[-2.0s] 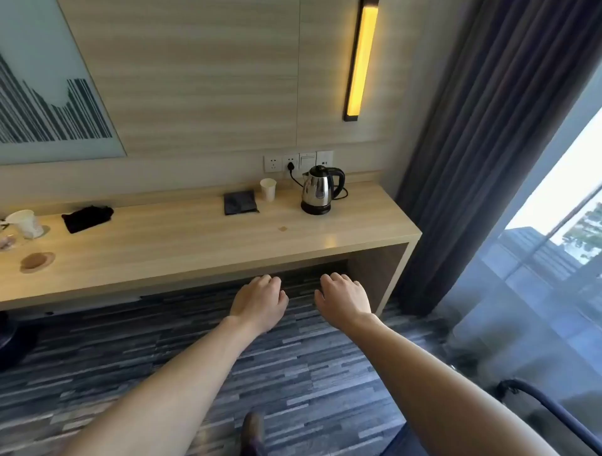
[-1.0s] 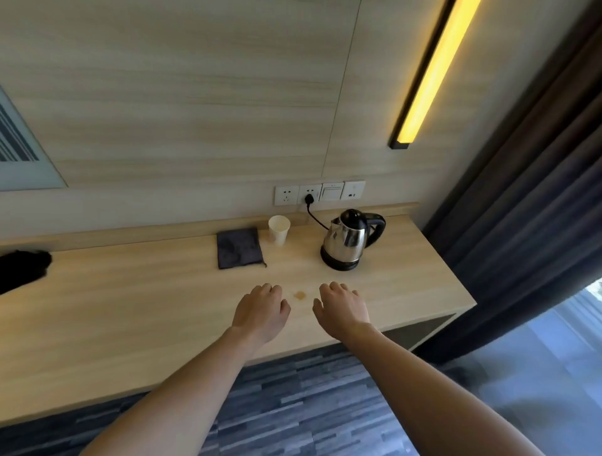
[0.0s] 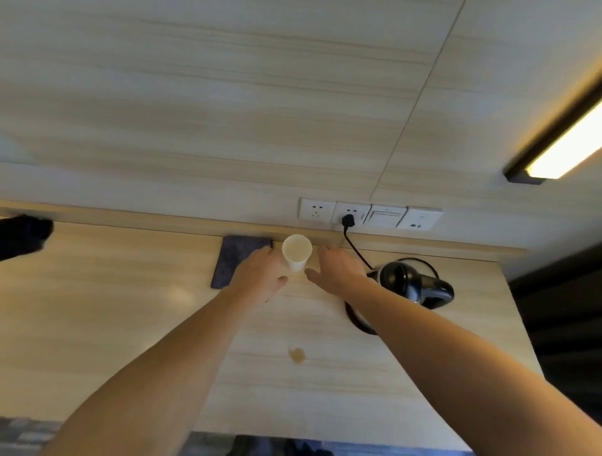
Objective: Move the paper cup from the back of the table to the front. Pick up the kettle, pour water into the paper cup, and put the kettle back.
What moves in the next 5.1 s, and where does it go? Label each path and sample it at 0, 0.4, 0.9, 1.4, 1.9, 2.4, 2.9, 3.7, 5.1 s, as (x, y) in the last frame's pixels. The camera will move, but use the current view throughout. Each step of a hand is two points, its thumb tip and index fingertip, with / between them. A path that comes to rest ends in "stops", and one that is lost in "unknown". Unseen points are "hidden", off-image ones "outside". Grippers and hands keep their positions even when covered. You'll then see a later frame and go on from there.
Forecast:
white paper cup: (297, 252) (296, 252) (296, 280) (289, 309) stops
steel electric kettle: (395, 290) (395, 290) (395, 290) (395, 290) (395, 290) (389, 290) (380, 292) (352, 298) (346, 308)
left hand: (287, 275)/(279, 262) (290, 267)/(288, 239) (286, 294)/(285, 270) (280, 325)/(279, 296) (323, 322)/(315, 285) (410, 318)/(370, 284) (405, 322)/(367, 284) (367, 324)/(333, 296) (359, 328)/(331, 309)
right hand: (307, 269)/(320, 255) (296, 270)/(302, 238) (293, 294)/(304, 264) (287, 326)/(300, 290) (356, 289)/(370, 268) (419, 286)/(429, 292) (408, 284)/(421, 292) (350, 287)/(355, 265) (319, 292)/(341, 289)

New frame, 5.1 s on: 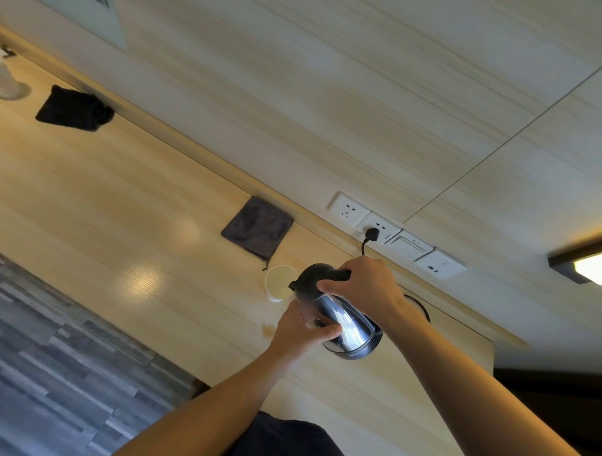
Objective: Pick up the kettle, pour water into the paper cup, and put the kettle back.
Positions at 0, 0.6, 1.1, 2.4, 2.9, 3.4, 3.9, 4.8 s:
steel electric kettle: (335, 310) (333, 311) (334, 312) (339, 312) (340, 311) (340, 311) (339, 311) (382, 311)
left hand: (341, 331)/(321, 303) (337, 335)/(322, 309) (335, 334)/(318, 315) (338, 327)/(327, 319) (339, 327)/(333, 324) (339, 324)/(330, 321) (337, 330)/(330, 327) (389, 344)/(365, 290)
right hand: (320, 281)/(341, 289) (316, 281)/(339, 287) (315, 279)/(340, 285) (315, 276)/(343, 279) (315, 275)/(344, 278) (313, 274)/(341, 277) (317, 277)/(345, 281) (404, 318)/(408, 304)

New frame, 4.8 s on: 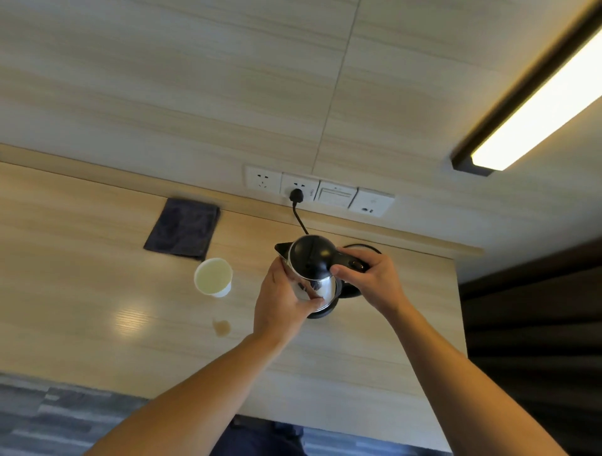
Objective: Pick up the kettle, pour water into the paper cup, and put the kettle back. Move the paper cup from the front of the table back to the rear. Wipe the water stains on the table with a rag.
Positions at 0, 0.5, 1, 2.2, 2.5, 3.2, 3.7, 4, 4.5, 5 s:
white paper cup: (214, 277) (214, 277) (214, 277) (216, 279) (219, 279) (242, 222) stops
steel electric kettle: (313, 271) (323, 270) (325, 274) (329, 279) stops
dark grey rag: (183, 228) (183, 228) (183, 228) (183, 228) (183, 228) (183, 228) (183, 228) (183, 228) (185, 225) (176, 276)
left hand: (328, 300)/(293, 256) (340, 298)/(302, 255) (341, 306)/(297, 264) (199, 304)/(204, 262) (207, 298)/(210, 263) (233, 236)/(233, 210) (229, 234)/(230, 211) (151, 261)/(136, 232) (114, 292)/(110, 265) (111, 291)/(107, 263)
right hand: (333, 270)/(334, 254) (348, 269)/(349, 253) (351, 280)/(351, 258) (206, 304)/(237, 264) (209, 297)/(231, 270) (234, 238)/(253, 213) (240, 239)/(257, 211) (195, 240)/(193, 216) (152, 234)/(167, 209) (138, 290)/(155, 257)

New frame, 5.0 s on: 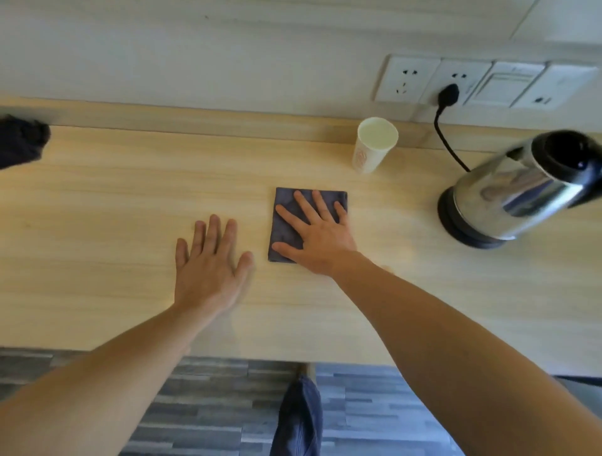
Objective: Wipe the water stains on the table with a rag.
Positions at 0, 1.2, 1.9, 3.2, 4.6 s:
dark grey rag: (309, 224) (390, 324) (372, 209) (391, 335) (427, 267)
left hand: (246, 249)/(228, 218) (311, 264)/(300, 229) (313, 259)/(302, 223) (332, 269)/(323, 234) (374, 275)/(365, 238)
right hand: (276, 243)/(281, 204) (413, 299)/(381, 301) (347, 216)/(355, 182) (382, 342)/(377, 311) (404, 280)/(408, 240)

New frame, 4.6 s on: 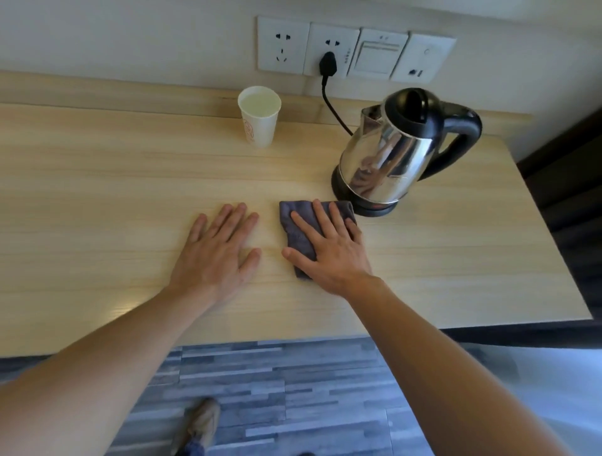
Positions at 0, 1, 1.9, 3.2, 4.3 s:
dark grey rag: (317, 235) (382, 332) (417, 243) (476, 216) (440, 292)
left hand: (257, 245)/(252, 209) (334, 255)/(306, 220) (335, 252)/(306, 216) (367, 266)/(333, 228) (367, 267)/(335, 228)
right hand: (287, 248)/(296, 209) (374, 323)/(364, 318) (390, 248)/(395, 217) (481, 199)/(462, 217) (415, 303)/(417, 270)

